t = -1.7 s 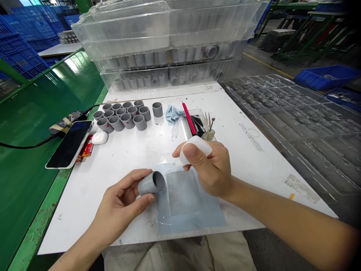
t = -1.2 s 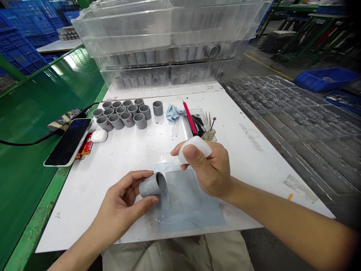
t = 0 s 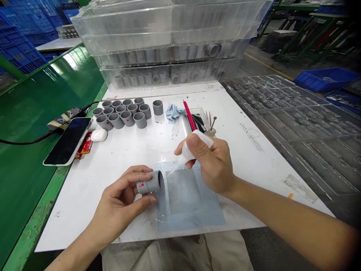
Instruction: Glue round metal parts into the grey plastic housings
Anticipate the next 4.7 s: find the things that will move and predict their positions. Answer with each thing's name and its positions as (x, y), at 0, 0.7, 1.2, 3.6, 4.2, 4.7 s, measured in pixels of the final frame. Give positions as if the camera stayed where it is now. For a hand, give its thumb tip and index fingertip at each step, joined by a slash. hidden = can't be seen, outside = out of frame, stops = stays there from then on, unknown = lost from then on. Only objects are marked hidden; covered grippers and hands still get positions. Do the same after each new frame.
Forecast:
white glue bottle: (195, 147) (187, 154) (194, 149) (224, 125) stops
round metal part: hidden hidden hidden (339, 119) (239, 178) (210, 177)
left hand: (154, 195)/(151, 180) (154, 196)/(149, 196) (154, 196)/(148, 195) unknown
right hand: (186, 136)/(177, 158) (175, 148)/(174, 169) (184, 145)/(186, 170) (332, 119)/(336, 117) (252, 181)/(239, 180) (217, 180)/(210, 180)

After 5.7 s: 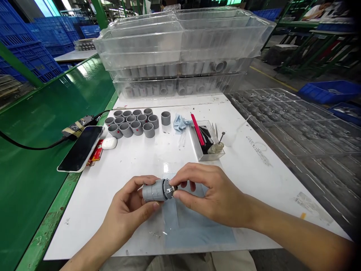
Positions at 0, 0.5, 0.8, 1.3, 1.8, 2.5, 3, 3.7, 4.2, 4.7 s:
grey cylindrical plastic housing: (153, 191) (154, 191) (154, 192) (156, 192) (176, 199) (173, 194) (172, 193) (173, 194) (180, 203) (183, 205)
round metal part: (168, 189) (168, 189) (167, 191) (170, 188) (177, 200) (173, 196) (172, 195) (173, 195) (182, 205) (185, 207)
thin metal applicator tool: (221, 139) (221, 139) (221, 139) (221, 139) (221, 139) (253, 131) (177, 180) (244, 137) (221, 139) (201, 199)
left hand: (160, 199)/(155, 183) (161, 199)/(155, 184) (160, 201)/(155, 185) (160, 201)/(152, 180) (179, 205)/(185, 181) (176, 202)/(176, 185) (172, 202)/(179, 180) (173, 202)/(178, 185) (178, 209)/(187, 190) (178, 212)/(191, 190)
right hand: (178, 194)/(170, 186) (177, 195)/(169, 187) (175, 196)/(168, 187) (175, 191)/(174, 187) (193, 198)/(181, 190) (266, 126)/(265, 124) (179, 181)/(174, 180) (249, 139)/(248, 136) (226, 139)/(224, 140) (207, 199)/(201, 199)

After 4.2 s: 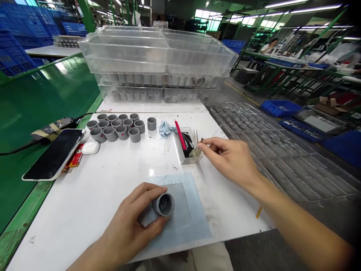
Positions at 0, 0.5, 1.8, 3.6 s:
thin metal applicator tool: (199, 144) (180, 196) (203, 145) (203, 144)
left hand: (161, 210)/(170, 190) (161, 213)/(173, 190) (162, 209)/(168, 188) (67, 193)/(64, 188)
right hand: (203, 144)/(202, 145) (186, 196)/(180, 196) (206, 145)/(206, 147) (209, 150)/(213, 156)

